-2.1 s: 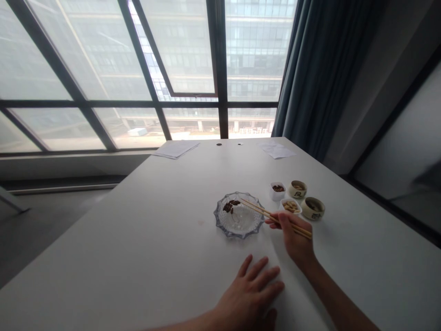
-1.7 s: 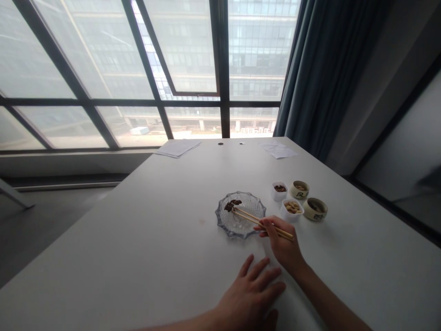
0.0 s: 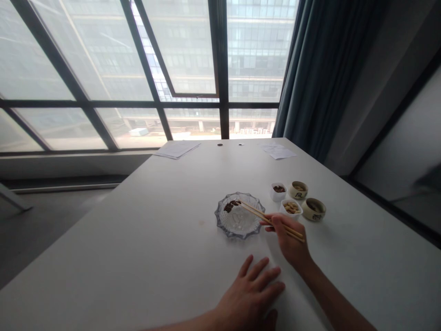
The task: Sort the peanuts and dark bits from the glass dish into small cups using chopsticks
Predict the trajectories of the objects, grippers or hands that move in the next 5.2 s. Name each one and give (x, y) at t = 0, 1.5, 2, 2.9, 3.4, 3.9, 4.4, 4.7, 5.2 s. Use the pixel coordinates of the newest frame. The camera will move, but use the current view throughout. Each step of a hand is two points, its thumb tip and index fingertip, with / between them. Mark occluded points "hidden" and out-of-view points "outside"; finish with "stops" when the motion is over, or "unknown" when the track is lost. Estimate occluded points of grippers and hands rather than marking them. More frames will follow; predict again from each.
pair of wooden chopsticks: (271, 222) (295, 208) (318, 206) (261, 222) (266, 223) (268, 222) (317, 206) (319, 206) (278, 218)
small dark seed: hidden hidden hidden hidden (237, 209) (237, 209) (280, 184) hidden hidden
right hand: (274, 216)/(266, 218) (300, 203)/(292, 206) (322, 196)/(316, 203) (261, 218)/(256, 222) (265, 218)/(261, 224) (271, 215)/(264, 221) (323, 198)/(313, 202) (323, 197)/(314, 202) (279, 214)/(273, 215)

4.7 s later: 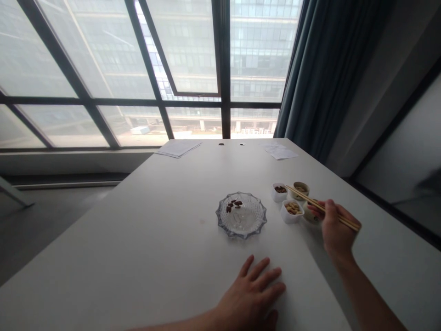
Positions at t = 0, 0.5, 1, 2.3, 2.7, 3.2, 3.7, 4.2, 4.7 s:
pair of wooden chopsticks: (321, 207) (279, 218) (268, 220) (316, 204) (279, 218) (270, 221) (314, 207) (297, 211) (269, 223)
small dark seed: hidden hidden hidden hidden hidden (241, 207) (280, 181) hidden hidden
right hand: (326, 198)/(316, 203) (280, 214)/(274, 215) (268, 217)/(262, 221) (319, 200)/(311, 201) (281, 214)/(273, 215) (271, 218)/(265, 224) (316, 200)/(307, 203) (302, 205)/(294, 207) (270, 218)/(263, 223)

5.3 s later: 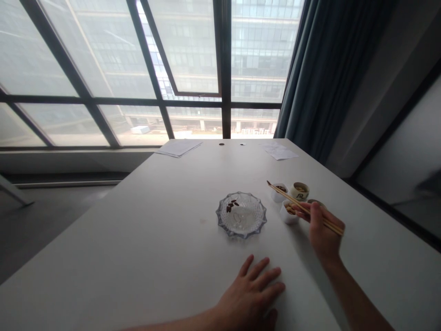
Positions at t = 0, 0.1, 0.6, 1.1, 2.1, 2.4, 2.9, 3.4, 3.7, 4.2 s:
pair of wooden chopsticks: (305, 209) (313, 207) (304, 211) (263, 222) (313, 207) (276, 218) (257, 214) (257, 210) (262, 212) (266, 219)
small dark seed: (269, 183) (277, 181) hidden hidden hidden hidden hidden hidden hidden hidden
small dark seed: hidden hidden hidden hidden hidden hidden hidden (231, 203) (235, 209) (238, 209)
right hand: (311, 202)/(300, 204) (319, 199)/(308, 203) (309, 204)/(299, 207) (262, 220)/(256, 225) (316, 201)/(307, 203) (278, 215)/(271, 216) (255, 214)/(251, 220) (255, 210)/(253, 219) (262, 209)/(257, 216) (268, 212)/(262, 220)

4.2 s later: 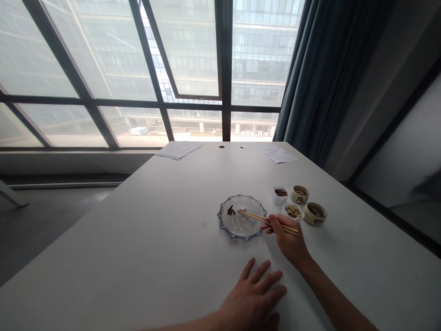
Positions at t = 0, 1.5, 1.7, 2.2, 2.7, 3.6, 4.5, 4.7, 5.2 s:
pair of wooden chopsticks: (268, 222) (308, 208) (312, 209) (268, 224) (268, 225) (274, 224) (300, 211) (315, 208) (283, 219)
small dark seed: (240, 211) (279, 189) hidden hidden hidden hidden hidden hidden hidden
small dark seed: hidden hidden hidden hidden (240, 212) (243, 212) (265, 189) (282, 185) hidden
right hand: (270, 215)/(264, 222) (313, 202)/(305, 205) (315, 201)/(306, 205) (269, 219)/(263, 224) (267, 220)/(262, 226) (275, 217)/(270, 223) (305, 206)/(297, 210) (321, 202)/(313, 207) (288, 213)/(280, 217)

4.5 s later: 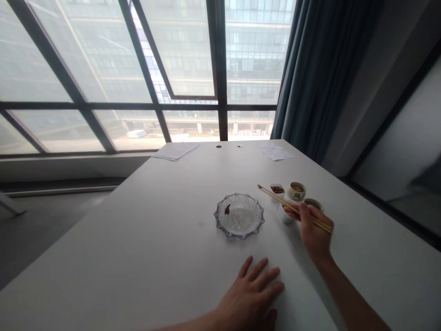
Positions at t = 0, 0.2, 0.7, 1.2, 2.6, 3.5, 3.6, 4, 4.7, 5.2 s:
pair of wooden chopsticks: (294, 208) (310, 204) (278, 216) (258, 226) (264, 227) (274, 220) (289, 213) (310, 206) (254, 225) (276, 218)
small dark seed: (260, 187) (277, 182) hidden hidden hidden hidden hidden hidden hidden hidden
small dark seed: hidden hidden hidden (230, 212) (233, 213) (239, 203) (254, 191) hidden hidden hidden
right hand: (299, 203)/(292, 206) (315, 198)/(308, 203) (282, 210)/(275, 215) (257, 221)/(252, 228) (266, 220)/(260, 229) (281, 211)/(272, 217) (296, 205)/(286, 210) (314, 198)/(305, 202) (254, 220)/(248, 227) (277, 210)/(271, 215)

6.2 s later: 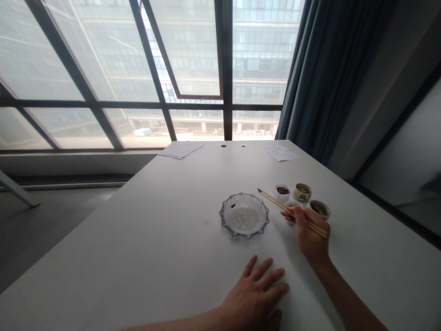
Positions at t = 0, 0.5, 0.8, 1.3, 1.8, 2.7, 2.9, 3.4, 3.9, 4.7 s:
pair of wooden chopsticks: (292, 213) (317, 207) (273, 221) (274, 222) (269, 222) (317, 207) (295, 212) (268, 218) (260, 219) (262, 224)
right hand: (295, 207)/(288, 210) (318, 199)/(311, 203) (274, 216)/(267, 219) (273, 216)/(267, 220) (271, 216)/(264, 224) (321, 201)/(311, 204) (298, 209)/(292, 208) (267, 222)/(260, 216) (255, 244)/(251, 219) (263, 268)/(264, 218)

